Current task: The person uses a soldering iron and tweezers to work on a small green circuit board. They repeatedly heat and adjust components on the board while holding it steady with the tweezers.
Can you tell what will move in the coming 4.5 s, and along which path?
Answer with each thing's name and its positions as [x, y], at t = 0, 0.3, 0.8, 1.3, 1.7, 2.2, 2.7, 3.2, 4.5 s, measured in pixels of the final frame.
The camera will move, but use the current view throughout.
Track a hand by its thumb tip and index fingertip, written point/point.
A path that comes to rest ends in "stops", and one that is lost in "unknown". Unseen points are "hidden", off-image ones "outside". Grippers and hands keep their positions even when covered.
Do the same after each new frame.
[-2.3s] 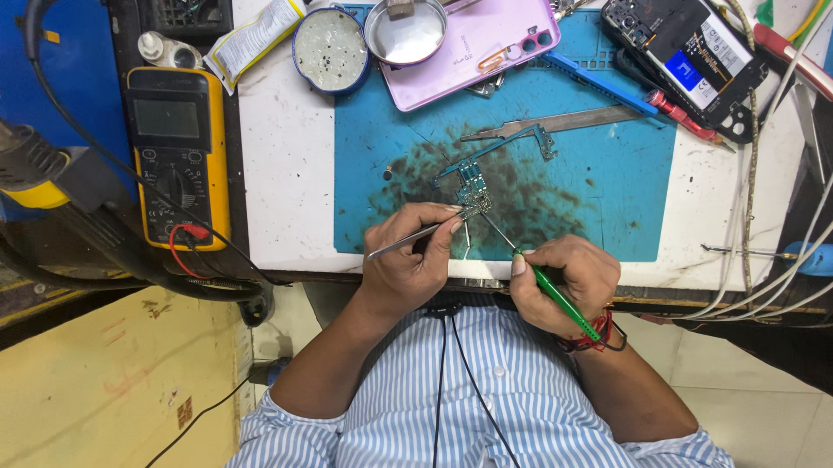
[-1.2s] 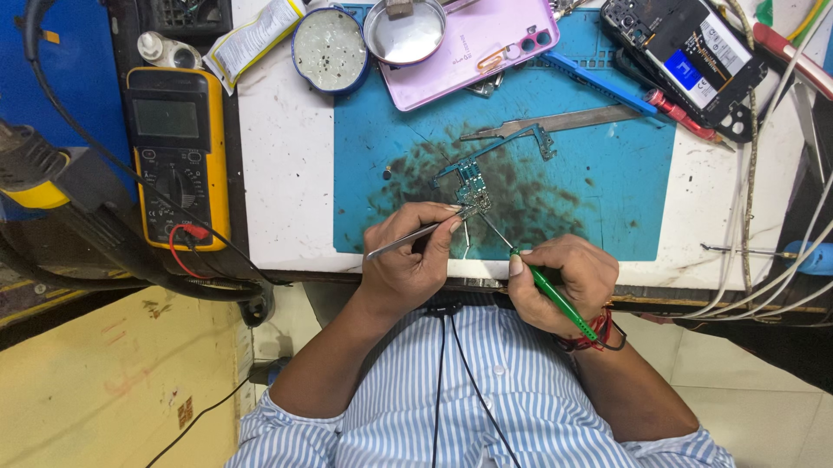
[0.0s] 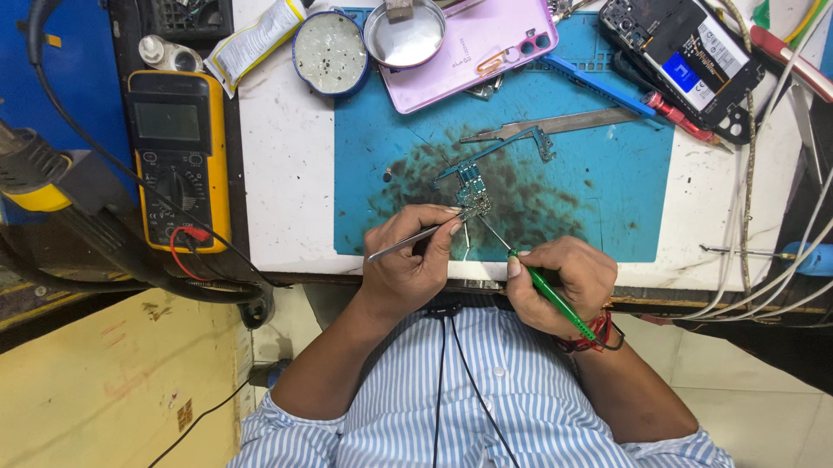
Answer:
green-handled soldering iron: [536, 277] [535, 278] [534, 278] [558, 279] [496, 214] [494, 215] [496, 209] [495, 208] [546, 204]
metal tweezers: [419, 237] [420, 237] [418, 236] [388, 228] [362, 218] [359, 214] [278, 116] [285, 111] [343, 192]
small green circuit board: [472, 189] [472, 190] [472, 189] [472, 197] [462, 202] [455, 198] [454, 195] [455, 191] [463, 186]
left hand: [456, 221]/[448, 217] [455, 222]/[447, 217] [455, 223]/[448, 218] [424, 215]/[418, 210] [382, 208]/[377, 201] [381, 201]/[378, 184] [315, 91]/[306, 79] [323, 87]/[311, 75] [396, 180]/[392, 170]
right hand: [516, 257]/[529, 259] [515, 260]/[528, 261] [514, 258]/[525, 259] [523, 253]/[525, 232] [449, 238]/[476, 202] [471, 229]/[471, 202] [461, 232]/[476, 199] [460, 233]/[476, 199] [540, 226]/[562, 171]

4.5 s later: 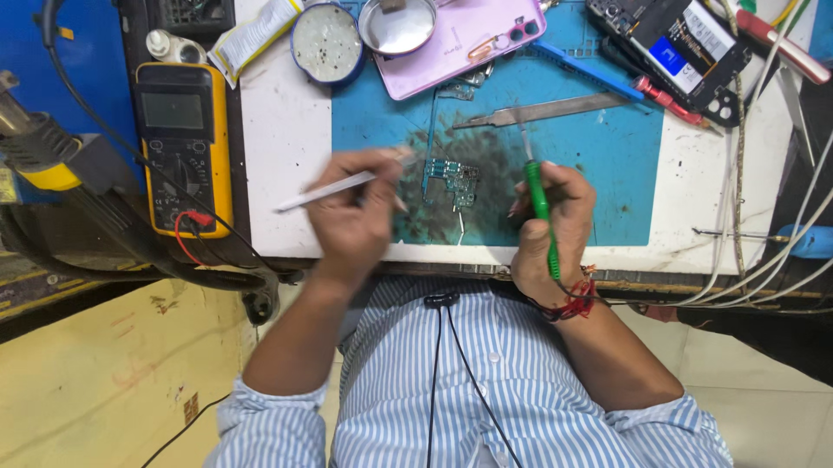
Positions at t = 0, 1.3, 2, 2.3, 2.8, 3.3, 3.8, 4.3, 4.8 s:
green-handled soldering iron: [538, 194] [529, 246] stops
metal tweezers: [342, 185] [417, 217] stops
left hand: [393, 173]/[390, 164] [451, 201]/[448, 193] stops
right hand: [532, 214]/[552, 162] [509, 230]/[522, 228] stops

